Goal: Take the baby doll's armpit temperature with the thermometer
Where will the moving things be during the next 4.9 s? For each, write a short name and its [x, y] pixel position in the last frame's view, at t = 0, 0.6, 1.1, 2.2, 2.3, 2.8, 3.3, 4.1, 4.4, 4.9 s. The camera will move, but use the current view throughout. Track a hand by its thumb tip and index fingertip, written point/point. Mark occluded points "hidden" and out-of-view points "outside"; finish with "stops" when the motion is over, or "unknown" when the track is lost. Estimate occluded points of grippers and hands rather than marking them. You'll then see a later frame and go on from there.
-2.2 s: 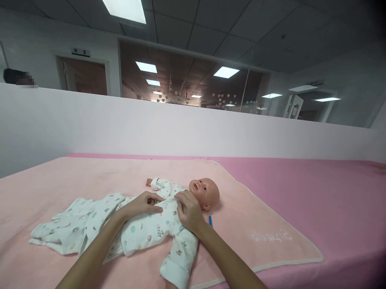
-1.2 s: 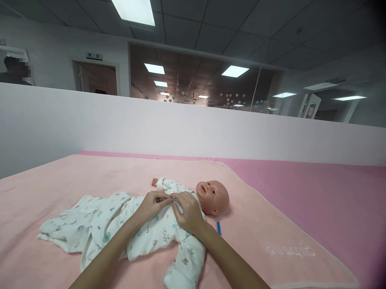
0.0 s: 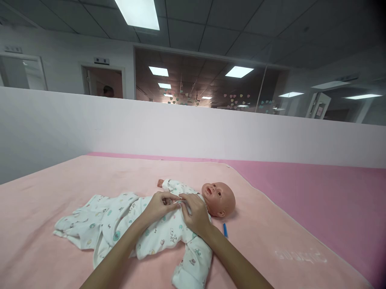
left hand: [181, 205]/[181, 201] [175, 193]/[160, 207] [175, 192]/[159, 205] [162, 220]/[163, 213] [162, 219]/[163, 213] [166, 216]/[167, 213] [165, 223]/[166, 215] [165, 219]/[162, 216] [165, 219]/[161, 218] [165, 226]/[158, 220]
right hand: [184, 204]/[178, 197] [187, 205]/[178, 204] [182, 206]/[177, 202] [183, 209]/[177, 208] stops

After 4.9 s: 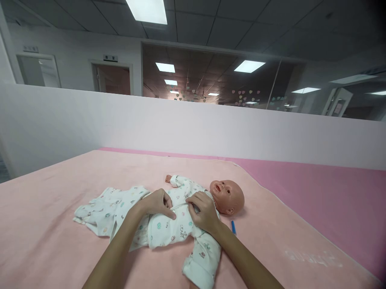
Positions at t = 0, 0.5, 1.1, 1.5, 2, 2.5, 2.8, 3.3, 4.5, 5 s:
white patterned baby onesie: [159, 226] [159, 226] [159, 226] [160, 226] [160, 225] [160, 226] [159, 227] [161, 228] [163, 218] [160, 218]
left hand: [175, 220]/[168, 214] [174, 214]/[169, 214] [175, 216]/[163, 208] [173, 211]/[169, 210] [173, 212]/[166, 208] [178, 211]/[170, 211] [174, 212]/[166, 213] [171, 209]/[166, 211] [205, 202]/[204, 197] [185, 179]/[188, 181]

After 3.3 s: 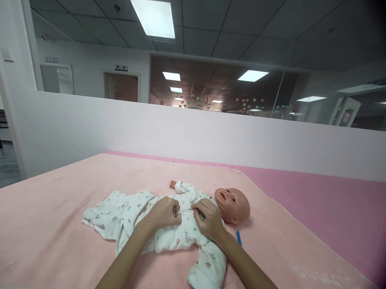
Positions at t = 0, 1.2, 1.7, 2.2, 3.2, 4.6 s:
white patterned baby onesie: [166, 234] [168, 224] [166, 223] [166, 224] [169, 227] [171, 230]
left hand: [176, 216]/[172, 217] [210, 210]/[208, 205] [191, 185]/[193, 188] [190, 184]/[191, 190] [188, 185]/[190, 186] [182, 197]/[177, 196]

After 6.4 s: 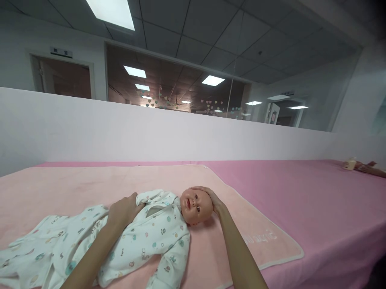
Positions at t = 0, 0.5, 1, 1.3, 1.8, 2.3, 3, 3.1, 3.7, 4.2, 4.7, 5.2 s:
left hand: [144, 201]/[136, 203] [144, 202]/[135, 204] [144, 202]/[135, 204] [144, 202]/[135, 204] [144, 202]/[135, 203] [144, 202]/[135, 204] [147, 199]/[142, 191] [152, 200]/[150, 191] [161, 201]/[161, 208] [156, 193]/[159, 198] [156, 193]/[160, 196] [166, 204]/[166, 209]
right hand: [199, 187]/[193, 187] [200, 186]/[195, 180] [198, 187]/[194, 189] [198, 187]/[194, 188] [198, 187]/[194, 188] [199, 187]/[194, 188] [200, 183]/[199, 187] [204, 181]/[202, 185] [161, 212]/[162, 216] [169, 202]/[166, 205] [165, 199]/[163, 201] [186, 186]/[183, 183]

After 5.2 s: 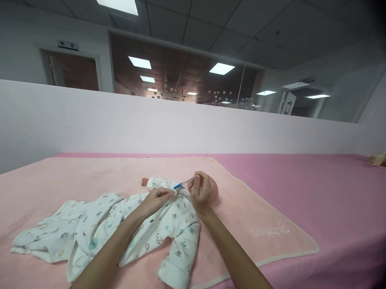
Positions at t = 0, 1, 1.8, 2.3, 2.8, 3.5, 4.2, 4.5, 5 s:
thermometer with blue cap: [185, 182] [165, 183] [164, 187] [203, 199] [222, 229] [221, 226] stops
left hand: [176, 194]/[176, 199] [154, 177]/[157, 181] [158, 181]/[158, 187] [167, 184]/[169, 185] [175, 199]/[175, 201] [175, 191]/[183, 190] [179, 194]/[184, 193] [178, 194]/[184, 192] [178, 193]/[180, 193]
right hand: [195, 178]/[192, 174] [182, 183]/[179, 185] [184, 184]/[180, 189] [222, 196]/[220, 196] [227, 242]/[225, 246] [184, 201]/[179, 196] [185, 194]/[180, 194] stops

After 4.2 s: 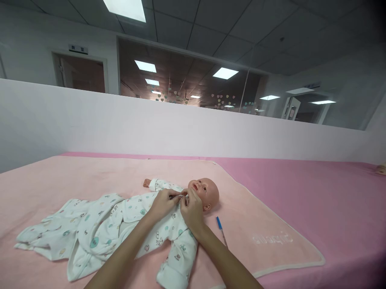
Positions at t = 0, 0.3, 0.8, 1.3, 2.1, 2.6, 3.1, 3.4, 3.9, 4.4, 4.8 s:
white patterned baby onesie: [136, 229] [137, 229] [136, 229] [136, 228] [140, 232] [140, 235] stops
left hand: [180, 197]/[185, 196] [179, 197]/[185, 195] [178, 196]/[180, 195] [177, 196]/[180, 196] [169, 209]/[169, 202] [166, 208]/[170, 207] [167, 206]/[172, 197] [167, 209]/[171, 195] [164, 209]/[172, 197] [165, 205]/[172, 195] [162, 203]/[170, 192]
right hand: [186, 197]/[181, 196] [185, 198]/[181, 196] [186, 197]/[180, 193] [187, 199]/[180, 198] [174, 205]/[167, 203] [172, 203]/[169, 204] [173, 203]/[168, 198] [172, 203]/[168, 203] [172, 203]/[169, 204] [173, 202]/[169, 203] [170, 208]/[167, 203]

